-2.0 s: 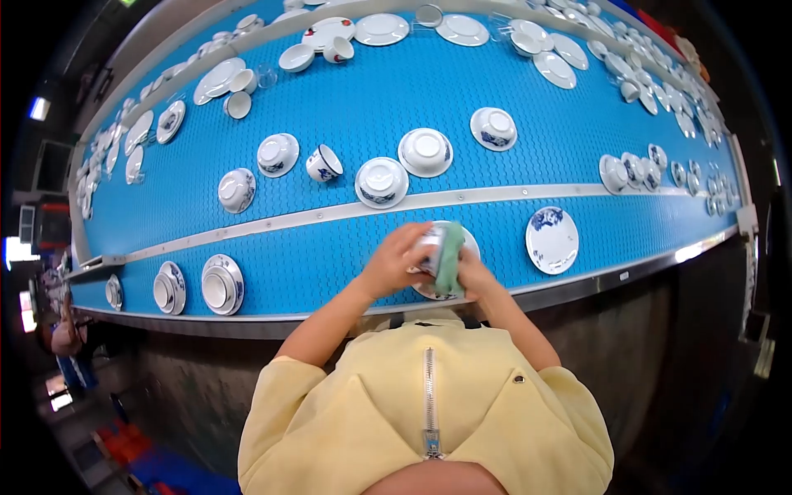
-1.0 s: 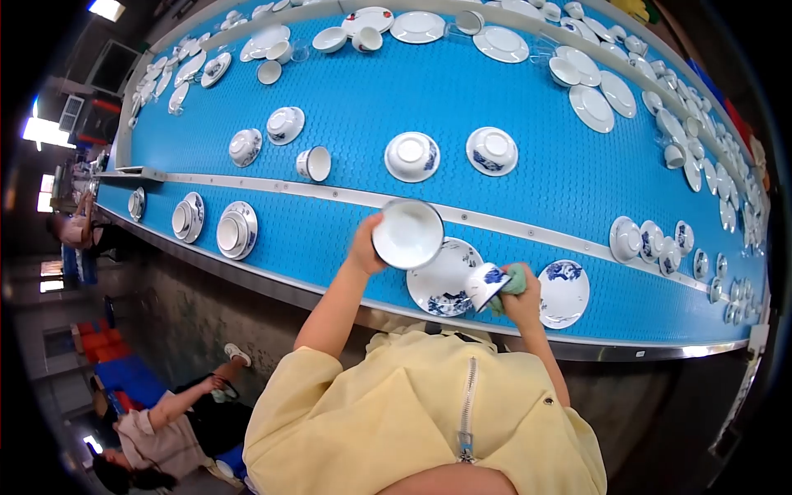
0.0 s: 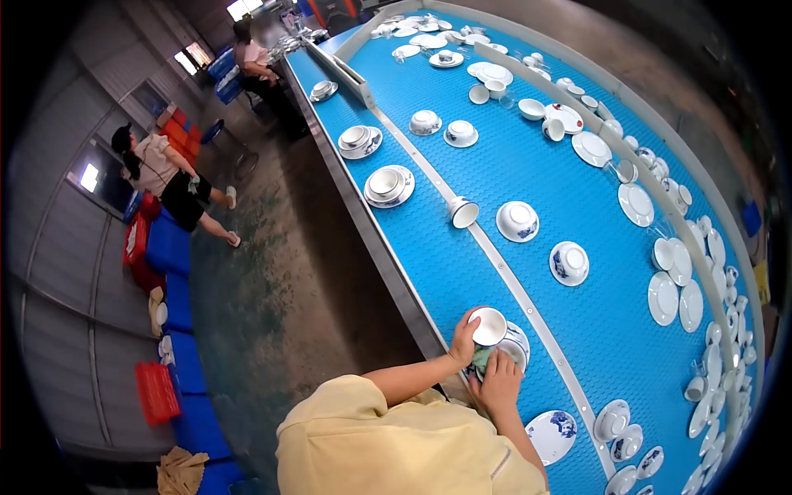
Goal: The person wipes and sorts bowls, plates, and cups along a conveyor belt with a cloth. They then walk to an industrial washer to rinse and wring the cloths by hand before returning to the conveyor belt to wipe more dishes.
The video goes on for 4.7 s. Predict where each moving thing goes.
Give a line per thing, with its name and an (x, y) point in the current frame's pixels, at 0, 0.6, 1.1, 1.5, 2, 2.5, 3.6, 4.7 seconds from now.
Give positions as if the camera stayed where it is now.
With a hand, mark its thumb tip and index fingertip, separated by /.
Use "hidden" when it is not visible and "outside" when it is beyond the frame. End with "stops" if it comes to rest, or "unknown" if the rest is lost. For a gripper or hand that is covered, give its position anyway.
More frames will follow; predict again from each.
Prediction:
green and pink cloth: (483, 359) (573, 434) (561, 478) (616, 479) outside outside hidden hidden
small blue-patterned bowl: (488, 327) (481, 372) stops
blue-patterned cup: (463, 212) (463, 212) (546, 352) (566, 477) outside stops
blue-patterned bowl: (569, 262) (569, 262) (569, 262) (571, 258) (618, 415) outside (596, 494) outside
blue-patterned bowl: hidden (619, 490) (619, 490) (619, 490) outside outside hidden hidden
left hand: (476, 318)/(485, 311) (520, 362)/(531, 333) (586, 374)/(591, 360) (611, 277)/(602, 243) (639, 420)/(642, 419) outside outside unknown
right hand: (475, 377)/(495, 352) (586, 437)/(577, 420) (570, 477)/(577, 465) (613, 480)/(613, 472) outside outside unknown

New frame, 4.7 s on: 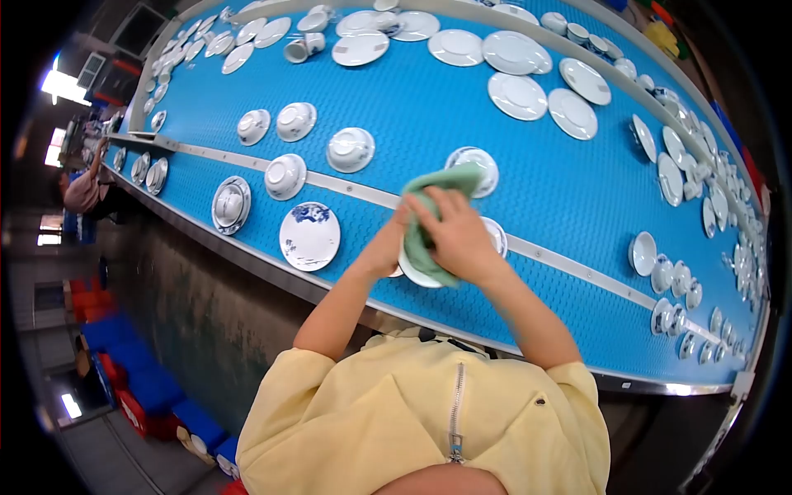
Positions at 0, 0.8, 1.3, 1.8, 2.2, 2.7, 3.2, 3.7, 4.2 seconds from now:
green and pink cloth: (431, 217) (557, 252) (561, 312) (613, 266) (620, 304) (642, 345) (663, 350) (680, 349) (689, 336)
blue-patterned cup: (420, 261) (420, 261) (420, 261) (420, 261) (474, 277) (583, 308) (494, 276) (445, 297) (445, 297)
blue-patterned bowl: (424, 254) (513, 241) (361, 262) stops
white patterned bowl: (285, 176) (285, 176) (285, 176) (465, 145) (545, 152) stops
white patterned bowl: (473, 171) (473, 171) (473, 171) (528, 162) (606, 162) stops
blue-patterned bowl: (490, 238) (490, 238) (571, 278) (610, 221) (616, 208) stops
blue-rimmed bowl: (642, 252) (642, 252) (642, 252) (642, 252) (642, 252) (642, 252) (642, 252) (642, 252) (680, 337)
left hand: (400, 203)/(424, 202) (546, 281)/(548, 254) (360, 227)/(327, 215) (516, 194)/(493, 139) (548, 322)/(553, 291) (646, 331)/(632, 330) (613, 330)/(591, 329) (648, 287)/(663, 267) (704, 345)/(712, 337)
right hand: (437, 235)/(420, 204) (543, 249)/(534, 242) (563, 314)/(567, 271) (620, 260)/(620, 226) (621, 308)/(625, 290) (638, 338)/(643, 330) (665, 348)/(656, 340) (682, 350)/(683, 329) (690, 341)/(686, 329)

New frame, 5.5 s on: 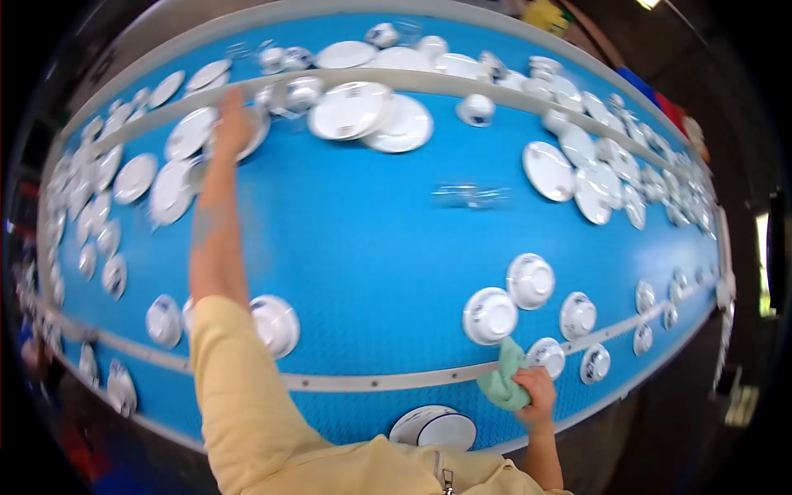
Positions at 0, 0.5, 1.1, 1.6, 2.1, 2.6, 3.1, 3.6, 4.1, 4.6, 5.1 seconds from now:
green and pink cloth: (505, 377) (511, 378) (568, 389) (624, 389) (650, 319) (649, 325) (647, 307) (648, 307) (652, 305) (680, 300) (689, 317)
blue-patterned cup: hidden (259, 249) (434, 367) (402, 386) (404, 411) stops
blue-rimmed bowl: (544, 359) (544, 359) (544, 359) (544, 359) (586, 306) (618, 304) (638, 303) (653, 305) (662, 299) (688, 291) (692, 324)
floral plate: hidden hidden hidden hidden hidden hidden hidden hidden (660, 197) (654, 302) (664, 331)
white plate with barcode labels: hidden hidden hidden hidden (585, 156) (585, 156) (585, 156) (596, 156) (635, 180) (680, 305) (693, 302)
left hand: (249, 119)/(237, 89) (306, 282)/(307, 242) (583, 423)/(573, 409) (589, 412)/(596, 390) (630, 330)/(636, 312) (659, 303)/(652, 290) (658, 268)/(654, 249) (592, 169)/(592, 153) (618, 189)/(606, 181) (663, 300)/(655, 301) (672, 319)/(667, 322)
right hand: (509, 393)/(517, 378) (512, 393)/(518, 378) (547, 412)/(546, 398) (626, 401)/(626, 369) (652, 314)/(661, 294) (652, 321)/(641, 317) (656, 302)/(652, 295) (662, 301)/(663, 295) (666, 298)/(666, 292) (689, 295)/(688, 292) (690, 322)/(688, 313)

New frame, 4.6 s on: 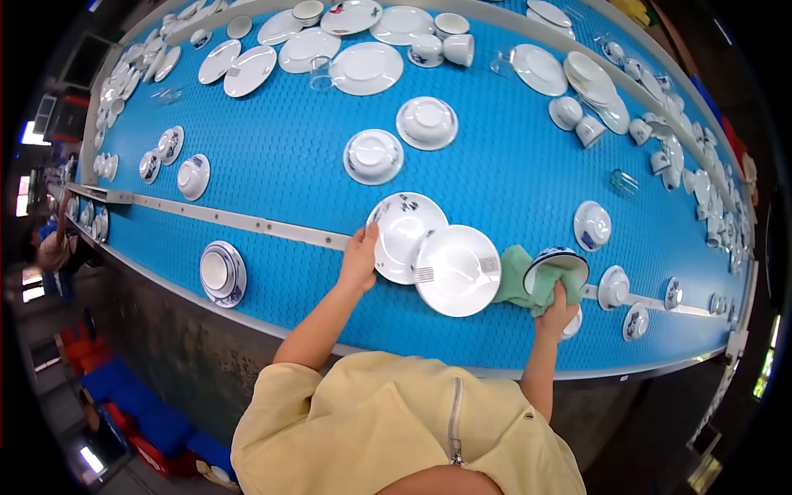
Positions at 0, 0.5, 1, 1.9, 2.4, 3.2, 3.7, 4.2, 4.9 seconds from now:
green and pink cloth: (525, 280) (508, 326) (612, 311) (644, 277) (642, 270) (660, 310) (690, 290) (680, 311) (716, 332)
blue-rimmed bowl: (219, 272) (219, 272) (219, 272) (219, 272) (219, 272) (436, 325) (512, 342) (627, 346) (698, 342)
blue floral plate: (224, 275) (224, 275) (224, 275) (224, 275) (224, 275) (435, 332) (515, 343) (625, 349) (697, 345)
blue-patterned cup: (214, 270) (214, 270) (214, 270) (214, 270) (214, 270) (435, 324) (512, 343) (629, 347) (700, 342)
blue-rimmed bowl: (556, 271) (479, 340) (612, 352) (612, 352) (612, 352) (612, 352) (612, 352) (649, 348) (706, 344)
floral plate: (406, 235) (448, 317) (609, 347) (609, 347) (609, 347) (609, 347) (609, 347) (647, 346) (705, 344)
white plate with barcode labels: (457, 270) (555, 303) (611, 285) (667, 231) stops
blue-rimmed bowl: (592, 225) (592, 225) (592, 225) (640, 280) (644, 299) (670, 341) (670, 341) (681, 343) (716, 345)
blue floral plate: (609, 109) (609, 109) (609, 109) (631, 118) (670, 150) (685, 343) (685, 343) (694, 347) (721, 346)
left hand: (375, 224)/(383, 226) (444, 295)/(435, 296) (582, 260)/(588, 222) (622, 136)/(629, 125) (630, 113)/(628, 98) (450, 315)/(431, 322) (535, 327)/(527, 318) (621, 351)/(626, 337) (695, 354)/(696, 345)
right hand: (557, 283)/(562, 274) (506, 338)/(510, 314) (618, 304)/(624, 285) (626, 296)/(636, 287) (640, 291)/(648, 277) (663, 312)/(662, 303) (691, 276)/(695, 268) (672, 331)/(676, 317) (712, 342)/(714, 334)

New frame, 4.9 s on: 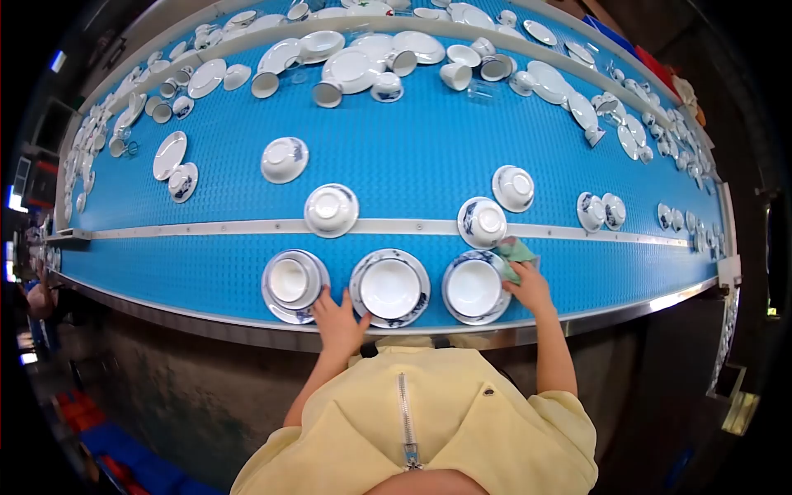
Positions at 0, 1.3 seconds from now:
green and pink cloth: (514, 256) (581, 199)
blue-rimmed bowl: (292, 281) (516, 240)
blue floral plate: (296, 287) (514, 236)
blue-patterned cup: (288, 278) (520, 246)
blue-rimmed bowl: (390, 287) (568, 244)
floral plate: (390, 288) (563, 242)
blue-rimmed bowl: (473, 287) (611, 240)
blue floral plate: (478, 287) (604, 239)
white patterned bowl: (512, 187) (573, 167)
left hand: (368, 316)/(346, 292) (450, 30)/(444, 23)
right hand: (505, 285)/(511, 263) (576, 182)/(573, 160)

